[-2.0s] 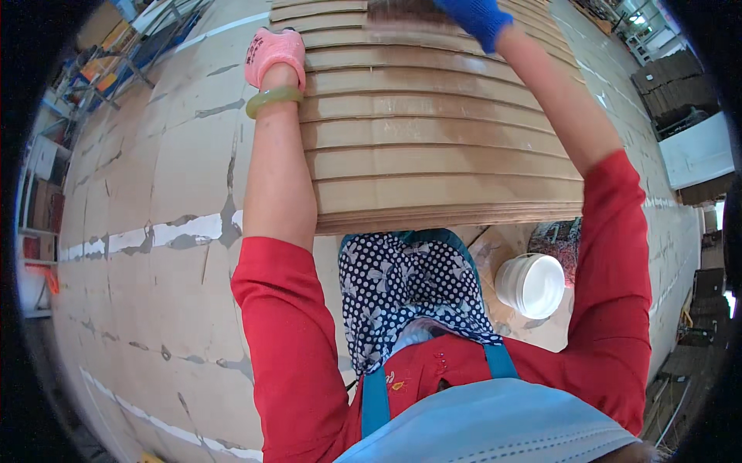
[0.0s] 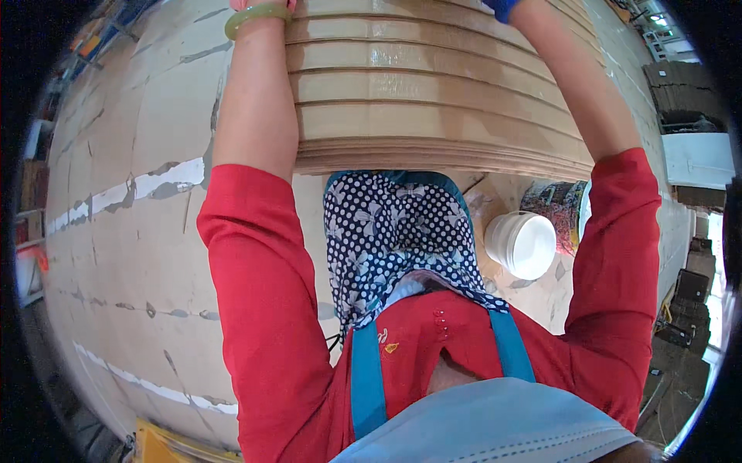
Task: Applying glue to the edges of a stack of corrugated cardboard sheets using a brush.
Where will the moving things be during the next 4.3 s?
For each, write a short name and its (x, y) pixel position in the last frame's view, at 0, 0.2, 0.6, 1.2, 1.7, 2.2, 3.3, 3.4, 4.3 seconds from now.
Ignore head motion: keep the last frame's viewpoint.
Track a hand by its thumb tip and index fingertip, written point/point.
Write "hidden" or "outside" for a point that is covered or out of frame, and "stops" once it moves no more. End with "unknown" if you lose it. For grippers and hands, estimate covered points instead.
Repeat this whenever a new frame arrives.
wide wooden glue brush: hidden (399, 47) (412, 61) outside outside outside (583, 66) (574, 63) (553, 84)
right hand: outside (413, 12)/(429, 25) (414, 48)/(427, 38) outside outside outside (610, 44)/(594, 32) (598, 44)/(585, 32) (571, 53)/(562, 57)

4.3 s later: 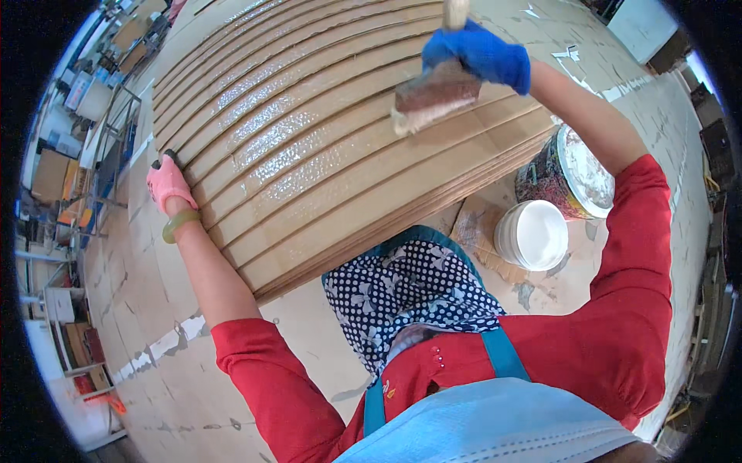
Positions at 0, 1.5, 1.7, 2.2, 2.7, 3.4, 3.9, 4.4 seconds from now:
wide wooden glue brush: (438, 89) (346, 37) (409, 104) hidden hidden (277, 233) (333, 146) (580, 217)
left hand: (166, 151)/(165, 164) (174, 143)/(171, 157) (171, 143)/(167, 158) (176, 133)/(170, 151) (167, 143)/(170, 148) (184, 137)/(170, 145) (170, 134)/(161, 150) (170, 147)/(165, 150)
right hand: (432, 45)/(430, 55) (329, 28)/(339, 17) (376, 76)/(372, 67) (229, 50)/(238, 44) (218, 105)/(238, 89) (272, 210)/(279, 194) (352, 129)/(350, 113) (593, 221)/(589, 213)

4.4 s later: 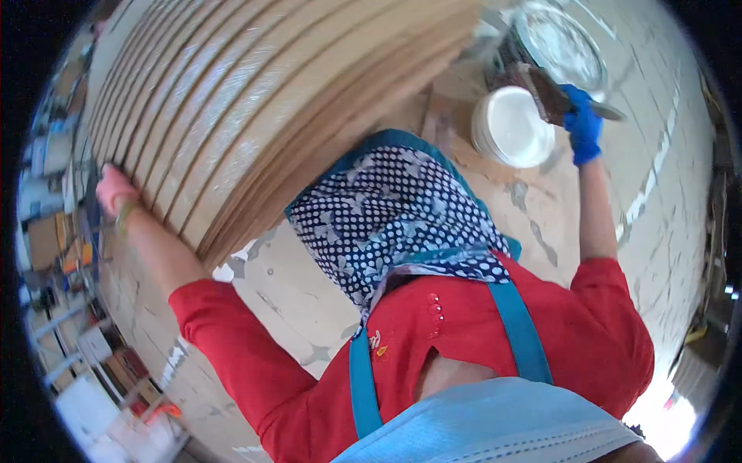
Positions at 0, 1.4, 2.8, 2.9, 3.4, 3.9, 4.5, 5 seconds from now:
wide wooden glue brush: (550, 96) (569, 121) outside (271, 19) (346, 55) (328, 48) outside (260, 2)
left hand: (115, 172)/(112, 176) (98, 178)/(98, 199) (107, 163)/(111, 179) (105, 168)/(110, 183) (107, 168)/(110, 184) (107, 169)/(110, 188) (109, 172)/(113, 188) (108, 159)/(111, 177)
right hand: (567, 99)/(560, 90) (588, 138)/(581, 128) (443, 6)/outside outside outside/(317, 0) outside outside unknown

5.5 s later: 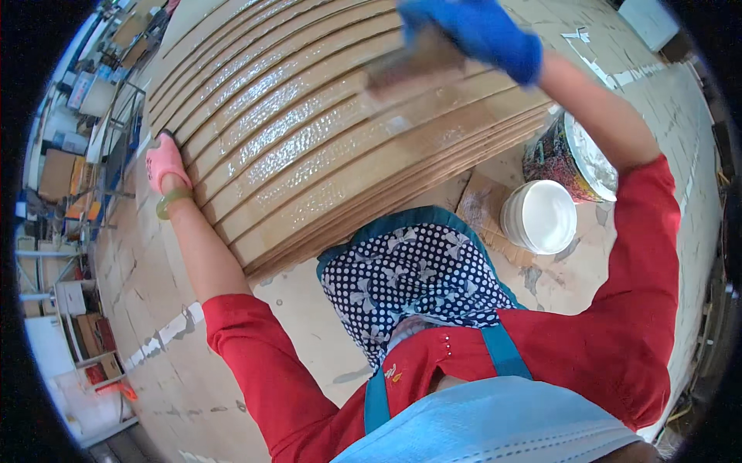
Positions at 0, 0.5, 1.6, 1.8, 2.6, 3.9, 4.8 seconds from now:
wide wooden glue brush: (415, 67) (399, 146) (383, 152) (340, 249) (214, 110) hidden (471, 213)
left hand: (163, 132)/(158, 152) (167, 127)/(162, 146) (168, 122)/(164, 140) (171, 118)/(167, 135) (175, 113)/(172, 131) (168, 125)/(160, 145) (163, 219)/(170, 214)
right hand: (410, 22)/(412, 32) (384, 84)/(388, 89) (403, 123)/(408, 128) (351, 268)/(360, 261) (220, 71)/(234, 69) outside (481, 225)/(486, 226)

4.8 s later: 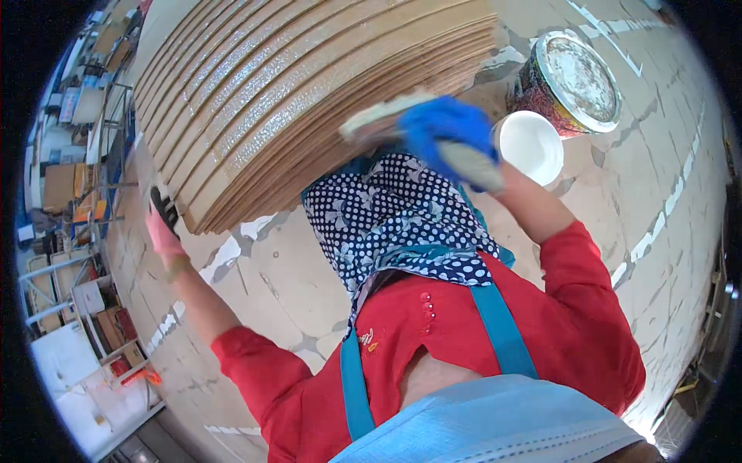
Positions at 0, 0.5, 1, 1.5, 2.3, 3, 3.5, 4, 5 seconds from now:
wide wooden glue brush: (397, 126) (450, 149) (457, 147) stops
fanned stack of cardboard sheets: (278, 69) (278, 69) (278, 69) (287, 75) (295, 83) (298, 76) (296, 79) (298, 81) (292, 85)
left hand: (152, 193)/(160, 189) (179, 224)/(192, 230) (180, 219)/(182, 248) (161, 205)/(171, 229) (170, 202)/(174, 212) (173, 202)/(180, 218) (163, 212)/(166, 213) (162, 214)/(168, 229) (169, 225)/(166, 229)
right hand: (409, 136)/(413, 136) (450, 149)/(452, 145) (500, 37)/(487, 34) outside outside outside outside outside outside

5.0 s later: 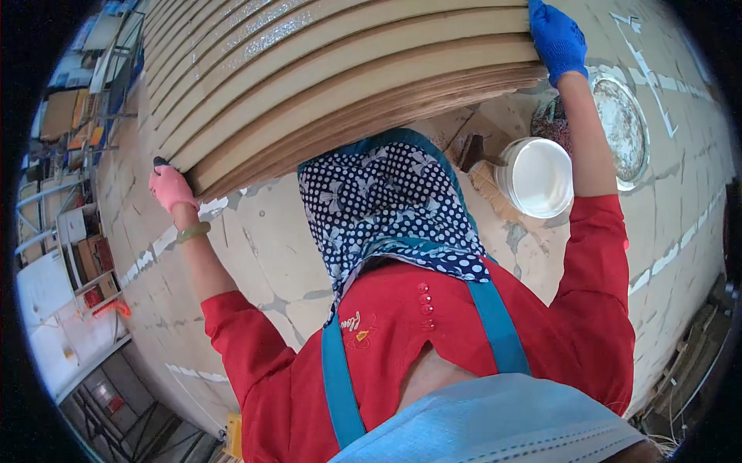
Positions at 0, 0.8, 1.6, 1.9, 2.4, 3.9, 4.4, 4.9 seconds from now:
fanned stack of cardboard sheets: (325, 49) (330, 47) (333, 48) (337, 44) (319, 39) (342, 57) (337, 62) (338, 42)
left hand: (165, 168)/(161, 171) (178, 166)/(188, 177) (169, 153)/(172, 158) (173, 145)/(174, 155) (160, 163)/(161, 178) (177, 138)/(180, 149) (179, 166)/(187, 173) (164, 158)/(171, 149)
right hand: outside/(542, 17) (543, 48)/(559, 44) (540, 3)/(542, 19) (544, 1)/(547, 19) (543, 5)/(558, 32) (533, 1)/(541, 15) (530, 37)/(539, 33) (555, 17)/(542, 36)

